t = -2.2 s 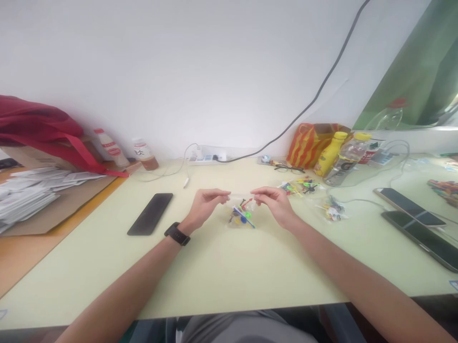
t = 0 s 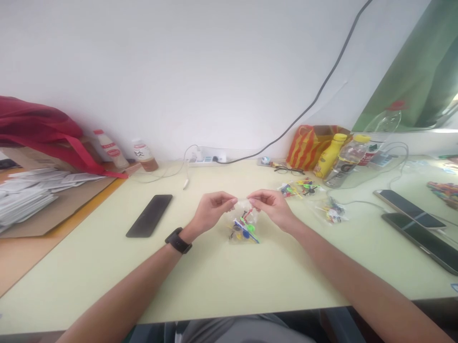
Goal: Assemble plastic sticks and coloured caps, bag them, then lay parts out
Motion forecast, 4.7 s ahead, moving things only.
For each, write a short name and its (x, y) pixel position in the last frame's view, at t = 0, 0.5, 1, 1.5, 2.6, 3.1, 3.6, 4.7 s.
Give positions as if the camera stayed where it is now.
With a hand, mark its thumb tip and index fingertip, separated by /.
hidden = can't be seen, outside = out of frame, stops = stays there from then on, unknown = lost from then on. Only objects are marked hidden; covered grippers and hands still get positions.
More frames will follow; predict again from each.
clear bag filled with coloured sticks and caps: (243, 225) (242, 220) (242, 218) (241, 217) (240, 215) (240, 213) (240, 217) (243, 216)
left hand: (237, 202)/(237, 204) (232, 201)/(235, 197) (228, 199)/(234, 197) (231, 200)/(232, 199) (231, 199)/(231, 200) (230, 201)/(231, 201) (234, 202)/(235, 203) (235, 203)/(227, 208)

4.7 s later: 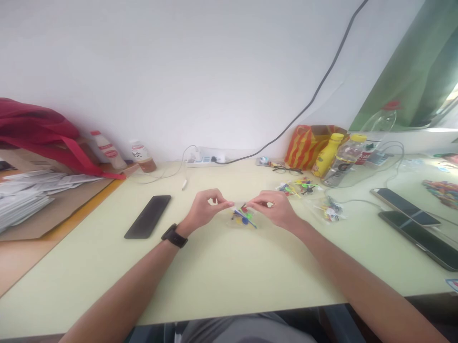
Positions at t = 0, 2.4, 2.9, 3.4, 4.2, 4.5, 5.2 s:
clear bag filled with coloured sticks and caps: (243, 216) (303, 208) stops
left hand: (234, 203)/(226, 208) (216, 189)/(228, 202) (217, 190)/(229, 202) (232, 210)/(234, 201) (237, 206)/(237, 207) stops

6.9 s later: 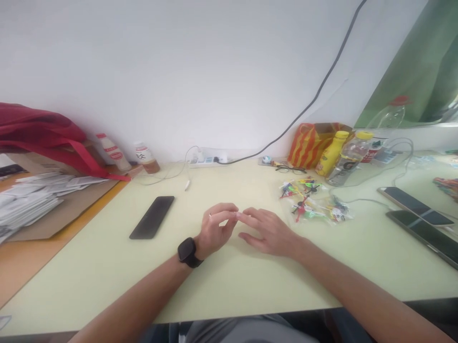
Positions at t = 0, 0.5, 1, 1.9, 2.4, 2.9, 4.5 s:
clear plastic parts bag: (291, 189) (291, 189) (291, 189) (291, 189) (291, 189) (291, 189) (224, 184)
left hand: (236, 218)/(235, 217) (236, 216)/(236, 217) (236, 214)/(235, 214) (237, 213)/(238, 211) (237, 213)/(237, 211) (237, 207)/(235, 209) unknown
right hand: (243, 236)/(233, 215) (244, 234)/(234, 214) (243, 237)/(234, 214) (244, 236)/(238, 214) (244, 236)/(238, 214) (254, 212)/(251, 196) (228, 174)/(234, 184)

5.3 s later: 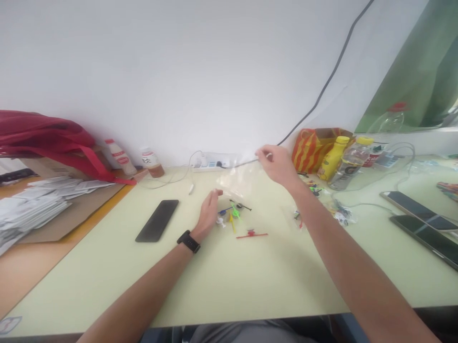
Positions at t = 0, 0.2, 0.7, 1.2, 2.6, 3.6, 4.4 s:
clear plastic parts bag: (238, 175) (251, 177) stops
white plastic stick with cap: (221, 222) (221, 222) (221, 222) (215, 195) (219, 193) (214, 202) (220, 207)
blue plastic stick with cap: (223, 212) (223, 212) (223, 212) (223, 212) (223, 212) (236, 203) (235, 186)
black plastic stick with cap: (240, 205) (240, 205) (241, 207) (257, 208) stops
left hand: (214, 190)/(223, 194) (220, 193)/(224, 195) (224, 215)/(217, 208) (215, 195)/(211, 191) (222, 201)/(220, 196) (220, 204)/(217, 204) (224, 207)/(223, 207)
right hand: (258, 157)/(257, 161) (265, 173)/(262, 172) (229, 202)/(225, 200) (231, 208)/(232, 206) (219, 199)/(218, 195) (236, 207)/(234, 205) (235, 193)/(232, 194)

